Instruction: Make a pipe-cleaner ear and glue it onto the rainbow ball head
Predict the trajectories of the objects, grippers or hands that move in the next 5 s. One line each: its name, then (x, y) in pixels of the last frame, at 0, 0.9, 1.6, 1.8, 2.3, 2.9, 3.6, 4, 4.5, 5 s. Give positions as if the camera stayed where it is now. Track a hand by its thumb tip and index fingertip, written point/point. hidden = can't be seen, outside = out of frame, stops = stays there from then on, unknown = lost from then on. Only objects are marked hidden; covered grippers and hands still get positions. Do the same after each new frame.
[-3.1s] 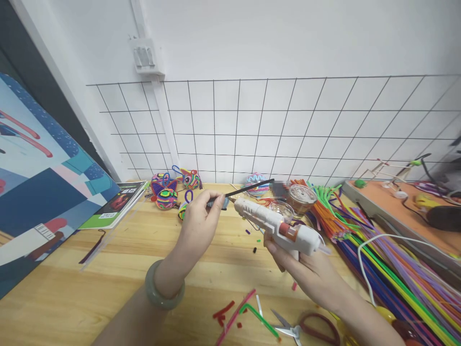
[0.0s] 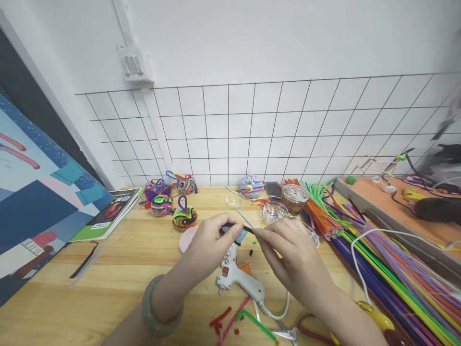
blue pipe-cleaner ear with black trim: (236, 233) (242, 234) (245, 234) (246, 234) (248, 235) stops
right hand: (262, 239)/(253, 235) (261, 236)/(255, 237) (263, 234)/(257, 236) (263, 234)/(258, 237) (266, 234)/(259, 238) (266, 235)/(260, 241) (262, 232)/(260, 243) (260, 232)/(258, 244) (261, 231)/(256, 239) (260, 231)/(255, 241)

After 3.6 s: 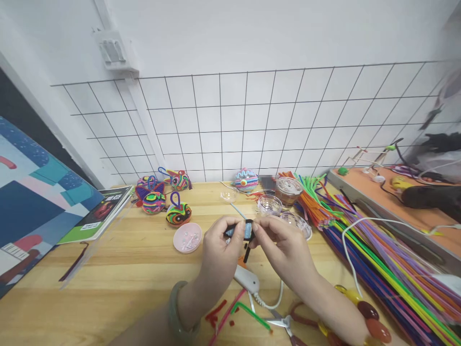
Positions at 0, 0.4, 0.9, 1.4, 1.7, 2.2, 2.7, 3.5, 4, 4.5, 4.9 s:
blue pipe-cleaner ear with black trim: (244, 230) (243, 230) (244, 229) (244, 229) (243, 228) (241, 228) (240, 228) (244, 216) (242, 217) (242, 219) (244, 224)
left hand: (243, 224)/(245, 229) (242, 223)/(244, 228) (241, 223)/(243, 227) (242, 223)/(244, 227) (242, 221)/(244, 226) (241, 220)/(243, 224) (242, 222)/(244, 225) (251, 224)/(251, 221) (252, 226)/(248, 224) (250, 229)/(248, 227) (250, 235)/(248, 235)
right hand: (255, 226)/(253, 238) (253, 227)/(251, 239) (254, 226)/(249, 234) (253, 226)/(249, 236) (252, 223)/(248, 237) (243, 232)/(245, 230) (243, 231)/(248, 234) (252, 222)/(251, 224) (252, 223)/(252, 214) (256, 226)/(250, 207) (255, 234)/(246, 216)

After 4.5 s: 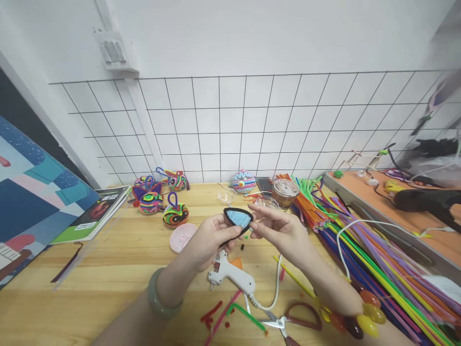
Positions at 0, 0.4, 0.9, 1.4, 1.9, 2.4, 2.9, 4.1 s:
left hand: (246, 229)/(244, 227) (246, 236)/(244, 236) (245, 237)/(244, 237) (245, 240)/(246, 239) (245, 239)/(247, 237) (246, 241)/(245, 234) (245, 239)/(242, 235) (243, 239)/(240, 235)
right hand: (252, 227)/(247, 208) (251, 235)/(242, 217) (251, 234)/(242, 220) (252, 235)/(241, 222) (252, 234)/(243, 220) stops

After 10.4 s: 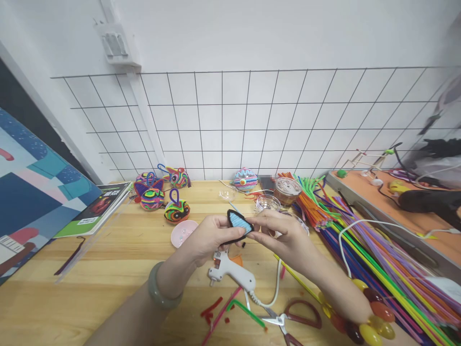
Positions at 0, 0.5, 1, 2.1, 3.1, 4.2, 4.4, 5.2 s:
left hand: (248, 230)/(247, 234) (248, 229)/(249, 233) (248, 229)/(248, 233) (249, 232)/(248, 234) (245, 231)/(244, 232) (248, 232)/(248, 233) (247, 231)/(247, 231) (234, 222)/(238, 221)
right hand: (251, 234)/(243, 224) (250, 234)/(242, 223) (251, 234)/(243, 223) (251, 235)/(244, 222) (254, 232)/(245, 214) (253, 222)/(257, 239) (258, 215)/(264, 241) (259, 212)/(264, 228)

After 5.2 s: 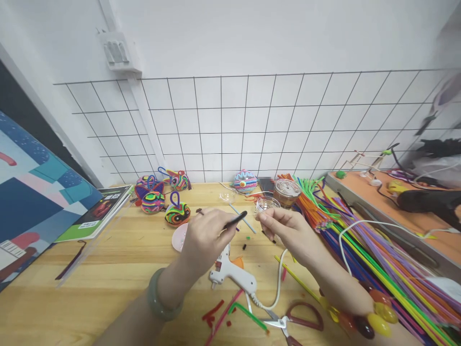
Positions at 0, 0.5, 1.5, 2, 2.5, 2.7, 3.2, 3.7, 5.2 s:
blue pipe-cleaner ear with black trim: (235, 220) (252, 250) (257, 253) (258, 253) (254, 249) (231, 215) (232, 210) (243, 221) (249, 219)
left hand: (235, 224)/(238, 223) (238, 254)/(246, 238) (244, 256)/(253, 241) (244, 256)/(253, 241) (244, 248)/(252, 239) (238, 222)/(240, 222) (241, 218)/(240, 218) (253, 231)/(253, 229) (255, 241)/(255, 237)
right hand: (260, 214)/(264, 229) (258, 223)/(260, 226) (268, 226)/(268, 232) (273, 221)/(278, 232) (281, 208)/(289, 231) (266, 222)/(280, 240) (264, 220)/(259, 215) (259, 222)/(255, 223) (257, 220)/(258, 233)

